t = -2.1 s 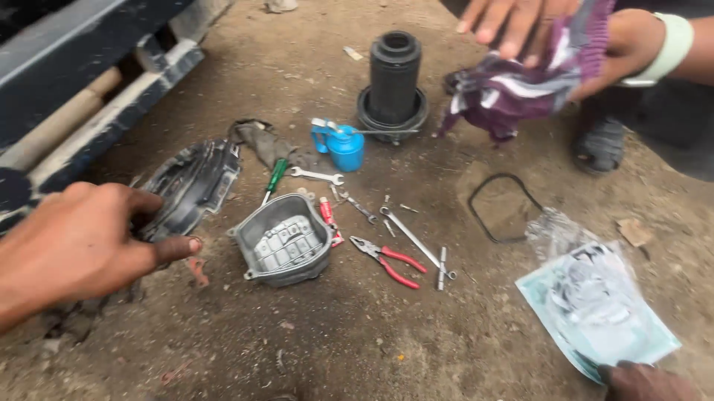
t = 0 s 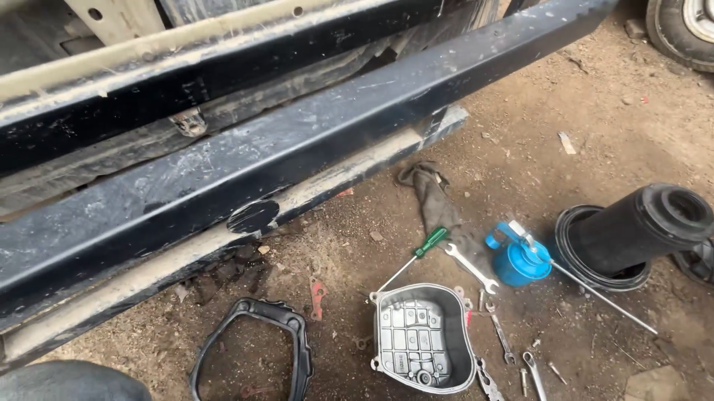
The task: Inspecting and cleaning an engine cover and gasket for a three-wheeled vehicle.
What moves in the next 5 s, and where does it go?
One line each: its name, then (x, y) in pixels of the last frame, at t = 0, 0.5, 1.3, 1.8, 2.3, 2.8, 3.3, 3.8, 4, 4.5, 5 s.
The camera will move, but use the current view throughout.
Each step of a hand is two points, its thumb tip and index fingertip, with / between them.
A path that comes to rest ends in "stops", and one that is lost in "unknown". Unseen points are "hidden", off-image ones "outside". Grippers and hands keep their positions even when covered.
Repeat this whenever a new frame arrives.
green and white plastic parts packet: hidden outside (420, 358) outside hidden hidden hidden hidden hidden hidden hidden
grey rubber gasket: hidden hidden (552, 398) (472, 367) (445, 354) (426, 342) stops

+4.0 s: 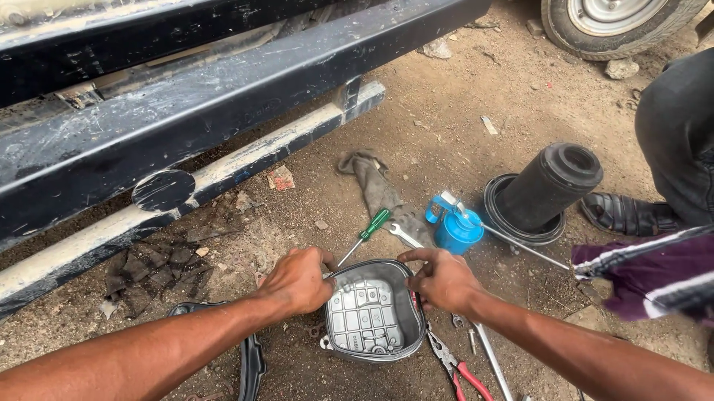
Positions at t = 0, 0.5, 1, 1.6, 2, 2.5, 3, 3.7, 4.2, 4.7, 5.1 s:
left hand: (332, 290)/(329, 272) (343, 277)/(338, 275) (346, 268)/(346, 271) (378, 260)/(373, 260) (384, 256)/(379, 258) (385, 259)/(376, 260) (380, 259)/(376, 263) (377, 260)/(368, 270) (377, 260)/(367, 271) (378, 264)/(359, 275) (380, 271)/(355, 292)
right hand: (409, 285)/(403, 261) (409, 287)/(403, 265) (404, 287)/(401, 266) (397, 257)/(410, 264) (397, 257)/(401, 249) (414, 265)/(411, 264) (410, 267)/(407, 278) (414, 279)/(413, 277) (415, 286)/(416, 269) (418, 301)/(420, 273) (426, 319)/(433, 292)

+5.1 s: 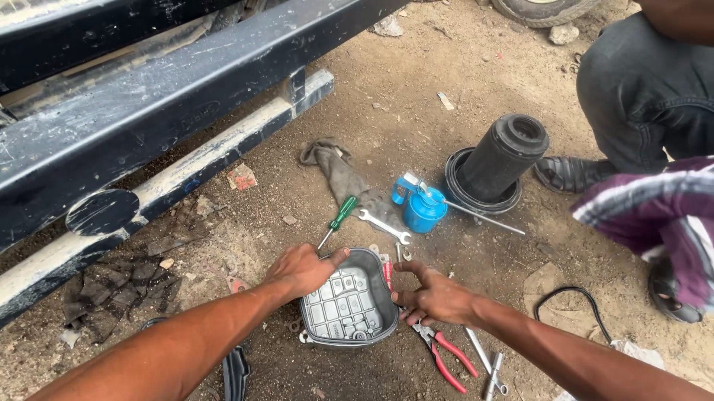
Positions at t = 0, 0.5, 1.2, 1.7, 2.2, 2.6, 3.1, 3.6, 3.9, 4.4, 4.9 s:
left hand: (345, 256)/(322, 280) (343, 256)/(313, 280) (341, 253)/(313, 280) (339, 253)/(307, 272) (325, 330)/(313, 336) (342, 335)/(320, 342) (334, 331)/(320, 333) (327, 322)/(322, 330) (323, 322)/(310, 345) (317, 315)/(310, 336) (317, 300)/(307, 316)
right hand: (394, 297)/(400, 270) (393, 306)/(390, 296) (387, 332)/(388, 322) (386, 337)/(392, 319) (368, 335)/(384, 324) (369, 335)/(383, 321) (364, 336)/(382, 318) (366, 339)/(388, 318) (371, 341)/(392, 317) (365, 342)/(392, 316) (362, 346)/(385, 315)

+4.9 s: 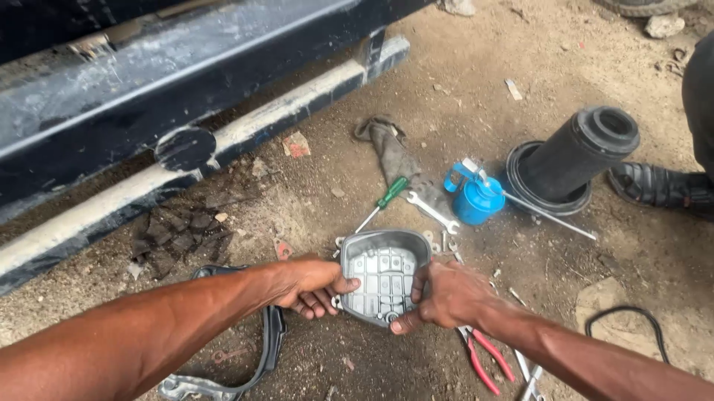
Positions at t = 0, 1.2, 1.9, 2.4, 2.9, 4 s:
grey rubber gasket: (385, 277) (384, 284) (386, 286) (387, 288) (386, 292) (382, 283)
left hand: (355, 283)/(344, 298) (339, 266)/(344, 240) (348, 252)/(346, 248) (346, 242)/(349, 249) (342, 246)/(343, 250) (342, 245)/(342, 245)
right hand: (397, 334)/(422, 307) (395, 342)/(425, 310) (397, 343)/(426, 313) (377, 246)/(377, 230) (365, 245)/(361, 241) (363, 240)/(365, 235)

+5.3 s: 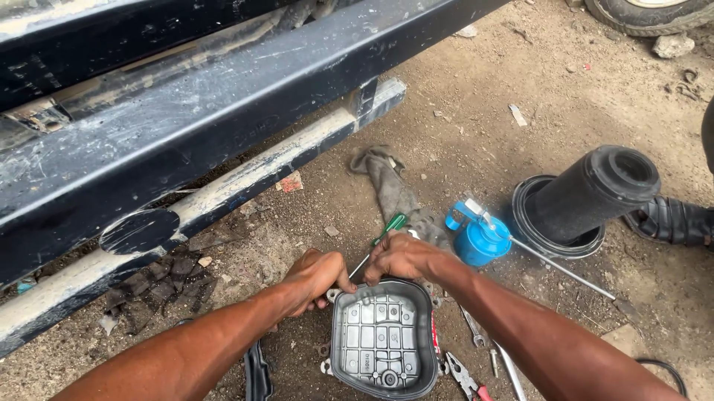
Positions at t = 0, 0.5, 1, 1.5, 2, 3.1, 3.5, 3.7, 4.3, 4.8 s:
grey rubber gasket: (384, 339) (390, 337) (399, 336) (408, 333) (391, 325) (403, 301) (390, 344) (396, 345) (409, 338) (419, 356)
silver metal engine cover: (384, 340) (388, 337) (395, 336) (404, 333) (389, 328) (397, 313) (402, 342) stops
left hand: (351, 287)/(341, 290) (362, 283)/(359, 276) (371, 281)/(365, 278) (373, 277)/(352, 307) (354, 307)/(333, 285) (357, 309)/(348, 265) (353, 334)/(373, 281) (362, 378)/(376, 280) (361, 387)/(369, 273) (363, 384)/(368, 272)
right hand: (368, 278)/(372, 277) (381, 284)/(386, 278) (390, 276)/(405, 260) (382, 261)/(399, 250) (378, 255)/(379, 265) (390, 259)/(404, 244) (376, 349)/(381, 272) (380, 392)/(383, 289) (382, 386)/(381, 288) (532, 340)/(524, 321)

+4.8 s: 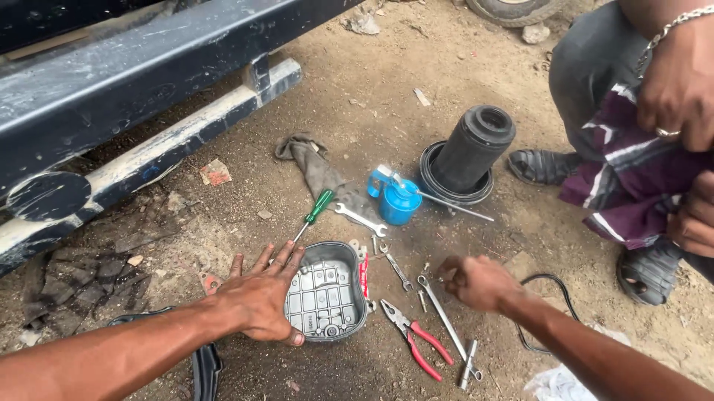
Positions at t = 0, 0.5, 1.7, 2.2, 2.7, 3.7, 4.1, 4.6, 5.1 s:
red and white glue tube: (365, 276) (365, 276) (370, 261) (355, 268) (351, 263) (330, 271) (331, 268) (321, 267) (328, 264)
small translucent tube cap: hidden hidden hidden hidden hidden (369, 249) (364, 252) (374, 257) (365, 276)
left hand: (297, 341)/(295, 243) (304, 336)/(293, 243) (363, 283)/(352, 277) (359, 252)/(346, 295) (354, 265)/(345, 274) (336, 252)/(332, 290) (333, 254)/(326, 289) (322, 257)/(318, 289) (322, 269)/(317, 281)
right hand: (447, 280)/(442, 268) (370, 257)/(369, 243) (391, 240)/(390, 260) (380, 248)/(383, 257) (379, 258)/(380, 258) (375, 258)/(370, 247) (371, 248)/(368, 248) (386, 254)/(373, 239) (376, 274)/(355, 256)

